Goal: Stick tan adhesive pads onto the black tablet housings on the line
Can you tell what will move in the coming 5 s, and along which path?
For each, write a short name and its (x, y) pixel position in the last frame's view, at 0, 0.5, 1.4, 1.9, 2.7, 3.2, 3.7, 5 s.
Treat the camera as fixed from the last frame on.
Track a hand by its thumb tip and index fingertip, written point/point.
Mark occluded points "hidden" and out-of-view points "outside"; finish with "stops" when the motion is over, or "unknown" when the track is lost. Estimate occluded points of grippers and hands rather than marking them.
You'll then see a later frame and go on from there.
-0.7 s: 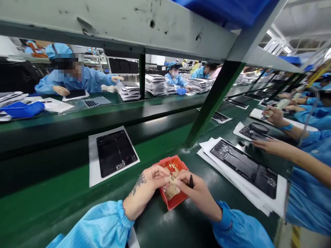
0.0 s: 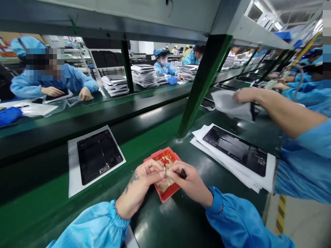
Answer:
small flex piece with tan adhesive backing: (166, 173) (166, 174) (164, 170) (163, 170) (165, 175) (156, 172) (105, 208) outside
left hand: (168, 173)/(162, 172) (166, 174)/(164, 180) (162, 169)/(162, 173) (161, 169)/(163, 174) (164, 174)/(168, 176) (154, 170)/(157, 173) (98, 205)/(104, 186) outside
right hand: (168, 172)/(170, 178) (168, 173)/(171, 179) (170, 170)/(170, 174) (169, 171)/(169, 175) (168, 176)/(164, 178) (175, 172)/(175, 179) (172, 171)/(168, 170) unknown

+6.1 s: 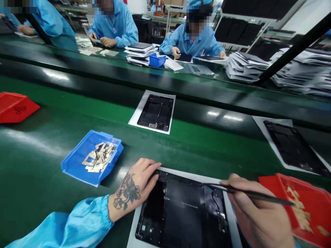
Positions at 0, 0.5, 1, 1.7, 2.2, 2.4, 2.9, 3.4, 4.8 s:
black tweezers: (248, 194) (191, 170) (184, 169) (183, 175) (182, 175) (182, 176) (181, 177) (180, 177) (187, 177)
small flex piece with tan adhesive backing: (162, 175) (169, 181) (165, 179) (163, 183) stops
left hand: (160, 176)/(166, 167) (156, 190)/(167, 185) (156, 186)/(166, 180) (161, 193)/(166, 188) (160, 191)/(165, 186) (160, 191)/(166, 185) (160, 192)/(166, 184) (158, 188)/(161, 179) (158, 188)/(161, 177)
right hand: (236, 192)/(234, 187) (189, 166)/(190, 168) (181, 165)/(182, 169) (174, 175)/(174, 176) (173, 175)/(173, 176) (173, 175)/(173, 176) (172, 175)/(172, 176) (171, 175)/(170, 176) (178, 174)/(179, 176)

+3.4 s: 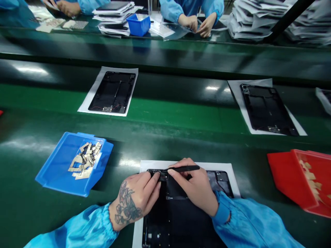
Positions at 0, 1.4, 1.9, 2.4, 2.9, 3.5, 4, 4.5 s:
black tablet housing on white sheet: (187, 210) (187, 210) (187, 210) (187, 210) (187, 210) (187, 210) (183, 175) (160, 94)
black tweezers: (181, 169) (190, 168) (190, 166) (196, 167) (182, 178) (194, 169) (195, 188) (196, 206)
left hand: (158, 184)/(161, 173) (158, 184)/(160, 171) (158, 184)/(161, 172) (160, 187)/(167, 170) (158, 187)/(166, 174) (159, 171)/(164, 159) (157, 131)/(155, 133) (159, 63)/(152, 67)
right hand: (171, 168)/(170, 169) (178, 167)/(180, 168) (178, 164)/(181, 165) (184, 166)/(185, 166) (171, 178)/(171, 176) (182, 169)/(182, 168) (191, 246)/outside (189, 209)/(189, 210)

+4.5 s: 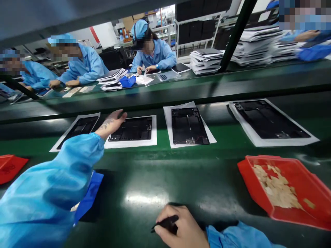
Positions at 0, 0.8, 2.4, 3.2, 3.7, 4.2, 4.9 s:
black tablet housing on white sheet: (132, 129) (106, 133) stops
black tablet housing on white sheet: (189, 126) (189, 126) (170, 126) (177, 179) (183, 228) stops
black tweezers: (165, 223) (171, 209) hidden hidden (276, 225) outside outside
small flex piece with tan adhesive backing: hidden hidden hidden (92, 186) (234, 202) (250, 201) (317, 211)
L-shaped tan adhesive pad: hidden hidden hidden (91, 195) (227, 213) (250, 213) (239, 225)
left hand: (126, 112)/(127, 112) (75, 182)/(79, 180) unknown
right hand: (159, 227)/(159, 228) (165, 202)/(160, 213) (144, 136)/(149, 133) unknown

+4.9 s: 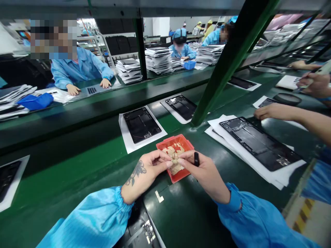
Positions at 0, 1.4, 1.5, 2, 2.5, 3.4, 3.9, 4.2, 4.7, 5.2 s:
black tweezers: (197, 159) (199, 158) (201, 157) (199, 156) (197, 162) (190, 159) (128, 186) hidden hidden hidden
small flex piece with tan adhesive backing: (174, 162) (180, 159) (174, 154) (180, 153) (179, 155) (145, 169) outside outside outside outside
left hand: (173, 162)/(171, 159) (178, 157)/(176, 161) (173, 150)/(171, 153) (177, 152)/(179, 156) (177, 155)/(182, 157) (140, 169)/(143, 155) outside/(51, 241) outside/(46, 233) outside/(49, 237) outside/(17, 247)
right hand: (179, 160)/(178, 158) (183, 156)/(184, 157) (188, 152)/(188, 154) (185, 152)/(185, 154) (182, 157)/(180, 156) (183, 154)/(179, 150) (119, 185)/(116, 183) outside outside unknown

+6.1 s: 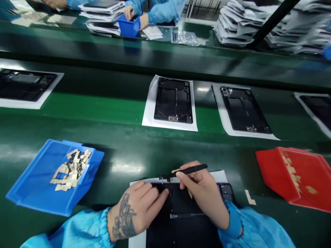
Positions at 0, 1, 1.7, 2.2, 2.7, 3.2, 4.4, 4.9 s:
black tweezers: (190, 169) (186, 173) (190, 177) (190, 178) (190, 180) (193, 191) (195, 179) (196, 179)
small flex piece with tan adhesive backing: (165, 180) (164, 186) (166, 188) stops
left hand: (159, 197)/(169, 190) (159, 205)/(168, 195) (159, 206)/(167, 198) (159, 204)/(165, 198) (161, 202)/(165, 186) stops
right hand: (178, 171)/(181, 170) (176, 176)/(178, 176) (177, 180)/(179, 178) (177, 181)/(179, 178) (178, 182)/(179, 180) (178, 189)/(180, 187) (182, 180)/(186, 178) (182, 181)/(186, 179)

